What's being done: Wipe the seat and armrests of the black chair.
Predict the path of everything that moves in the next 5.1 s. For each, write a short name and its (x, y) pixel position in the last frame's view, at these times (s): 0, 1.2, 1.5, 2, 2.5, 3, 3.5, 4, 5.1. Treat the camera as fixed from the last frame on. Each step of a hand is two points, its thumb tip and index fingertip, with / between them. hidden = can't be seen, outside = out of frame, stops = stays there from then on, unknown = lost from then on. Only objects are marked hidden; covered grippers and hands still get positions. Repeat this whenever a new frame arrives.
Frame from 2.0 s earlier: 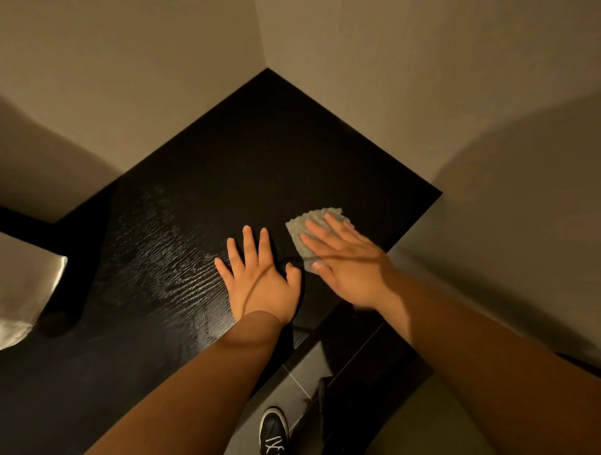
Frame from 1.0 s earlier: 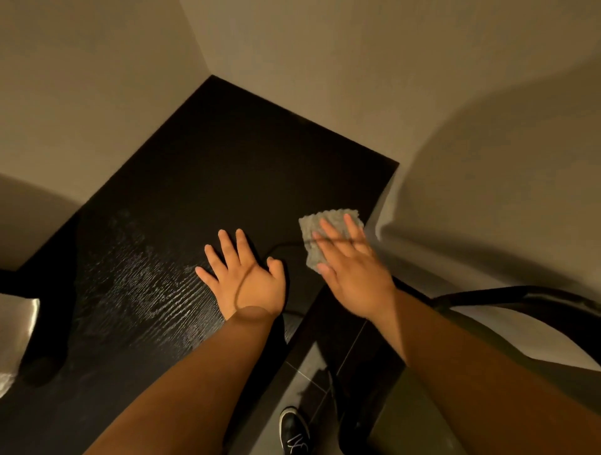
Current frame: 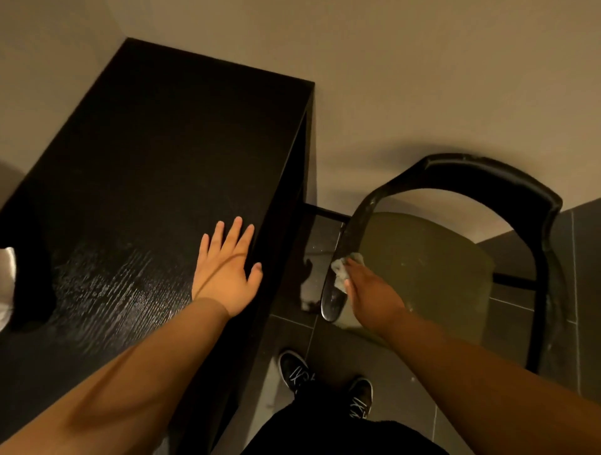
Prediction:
small grey cleaning cloth: (345, 270) (349, 313) (364, 305) (351, 299) (351, 279) (356, 291) (355, 299) (367, 283) (369, 282)
left hand: (257, 263)/(248, 225) (297, 277)/(297, 248) (342, 295)/(339, 268) (351, 276)/(330, 245) stops
right hand: (347, 280)/(345, 259) (346, 329)/(352, 304) (362, 318)/(367, 300) (345, 317)/(349, 294) (337, 306)/(338, 282) (366, 296)/(363, 272) (362, 312)/(358, 293) (368, 297)/(368, 275) (354, 296)/(349, 281)

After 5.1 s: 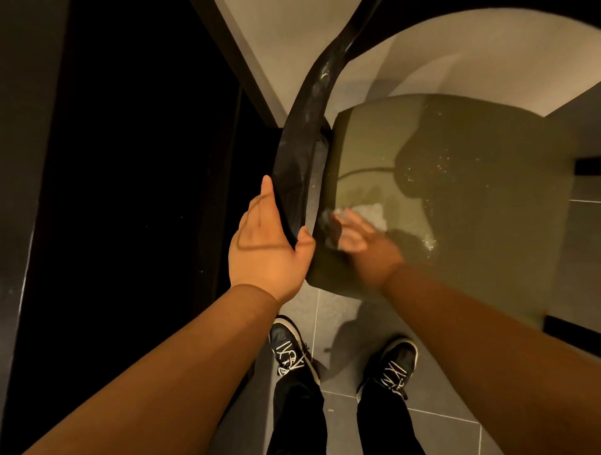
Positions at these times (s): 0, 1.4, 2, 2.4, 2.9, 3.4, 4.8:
small grey cleaning cloth: (359, 221) (341, 171) (367, 138) (350, 146) (361, 135) (379, 160) (377, 268)
left hand: (303, 224)/(260, 175) (305, 225)/(263, 173) (306, 225)/(265, 173) (305, 227)/(264, 177) (305, 225)/(262, 177) (300, 227)/(260, 183) (353, 262)/(350, 230)
right hand: (339, 246)/(329, 226) (340, 185)/(343, 181) (357, 141)/(364, 145) (343, 142)/(349, 140) (359, 137)/(364, 140) (384, 155)/(385, 143) (372, 285)/(371, 279)

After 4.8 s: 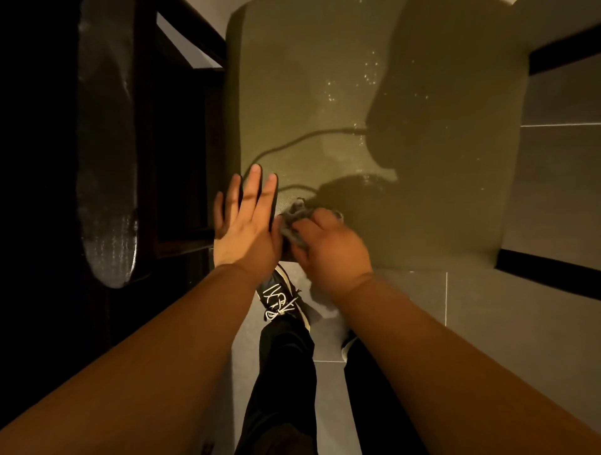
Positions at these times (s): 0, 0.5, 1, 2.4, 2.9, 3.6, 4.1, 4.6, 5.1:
small grey cleaning cloth: (300, 220) (324, 213) (309, 225) (450, 207) (463, 206) (438, 187) (444, 165) (432, 154) (435, 145)
left hand: (273, 216)/(266, 177) (287, 212)/(271, 179) (286, 208)/(270, 176) (309, 205)/(295, 173) (323, 199)/(308, 168) (322, 198)/(306, 167) (318, 194)/(300, 163) (310, 187)/(290, 151) (311, 188)/(290, 152)
right hand: (294, 242)/(297, 234) (311, 237)/(321, 223) (302, 246)/(308, 234) (445, 224)/(457, 214) (460, 224)/(467, 217) (431, 206)/(439, 194) (437, 184)/(439, 168) (416, 171)/(428, 159) (426, 158)/(435, 158)

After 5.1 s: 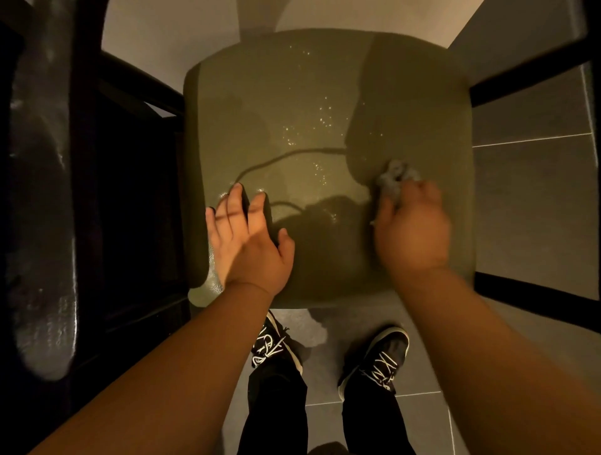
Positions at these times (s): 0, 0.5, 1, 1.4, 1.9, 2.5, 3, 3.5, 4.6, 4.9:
small grey cleaning cloth: (396, 179) (364, 185) (346, 178) (345, 174) (345, 158) (313, 153) (320, 137) (330, 137) (308, 140) (367, 134)
left hand: (280, 230)/(256, 196) (279, 230)/(255, 194) (280, 232)/(256, 195) (277, 230)/(255, 195) (255, 206)/(227, 175) stops
right hand: (389, 193)/(398, 191) (365, 195)/(375, 189) (341, 181)/(355, 188) (350, 174)/(365, 168) (339, 147)/(352, 158) (301, 149)/(318, 153) (306, 133)/(325, 145) (326, 122)/(339, 139) (303, 136)/(320, 143) (362, 138)/(378, 133)

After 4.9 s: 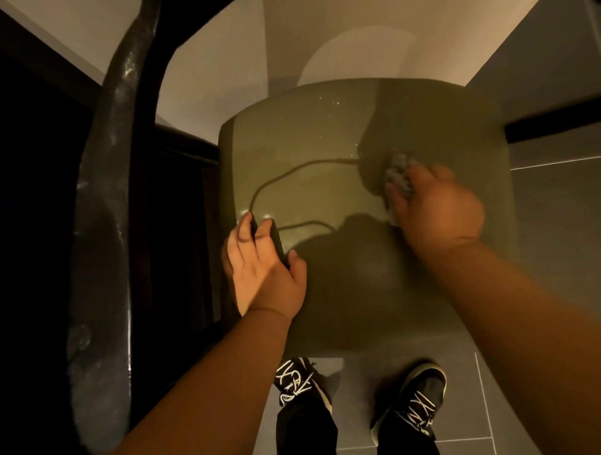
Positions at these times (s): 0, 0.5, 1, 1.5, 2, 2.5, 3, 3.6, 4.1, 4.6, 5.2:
small grey cleaning cloth: (398, 178) (442, 173) (490, 165) (486, 164) (476, 172) (442, 160) (384, 168) (380, 165) (362, 152) (342, 150) (319, 149)
left hand: (287, 253)/(262, 225) (342, 211)/(326, 181) (341, 212)/(322, 182) (339, 214)/(321, 181) (340, 214)/(321, 182) (339, 214)/(322, 182) (338, 216)/(320, 185) (337, 215)/(318, 184) (302, 201)/(281, 169) (302, 202)/(280, 169) (302, 202)/(272, 166)
right hand: (394, 183)/(409, 176) (430, 186)/(444, 183) (451, 208)/(462, 174) (477, 217)/(480, 173) (448, 182)/(474, 186) (437, 171)/(433, 180) (372, 159)/(390, 176) (373, 157)/(384, 165) (362, 146)/(377, 153) (344, 147)/(354, 155) (309, 140)/(321, 148)

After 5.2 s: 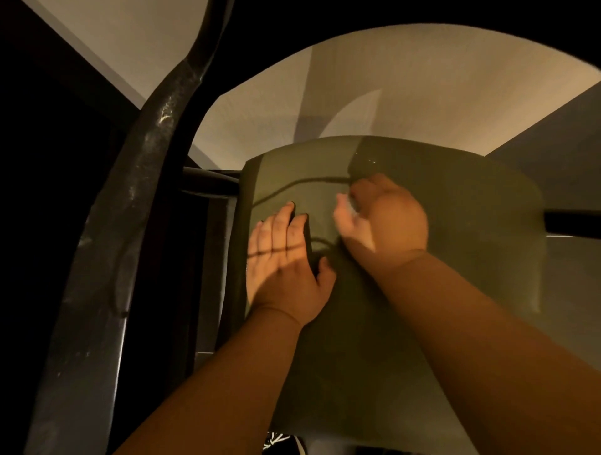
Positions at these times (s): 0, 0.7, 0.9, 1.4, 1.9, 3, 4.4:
small grey cleaning cloth: (350, 206) (316, 215) (332, 181) (315, 159) (281, 156) (248, 199) (309, 173)
left hand: (321, 257)/(295, 213) (314, 259)/(279, 219) (313, 257)/(278, 218) (314, 257)/(278, 218) (316, 259)/(281, 220) (316, 261)/(283, 229) (311, 256)/(277, 220)
right hand: (343, 197)/(352, 204) (311, 214)/(321, 214) (335, 178)/(345, 179) (306, 156)/(319, 156) (262, 148)/(281, 148) (236, 201)/(254, 202) (316, 170)/(320, 181)

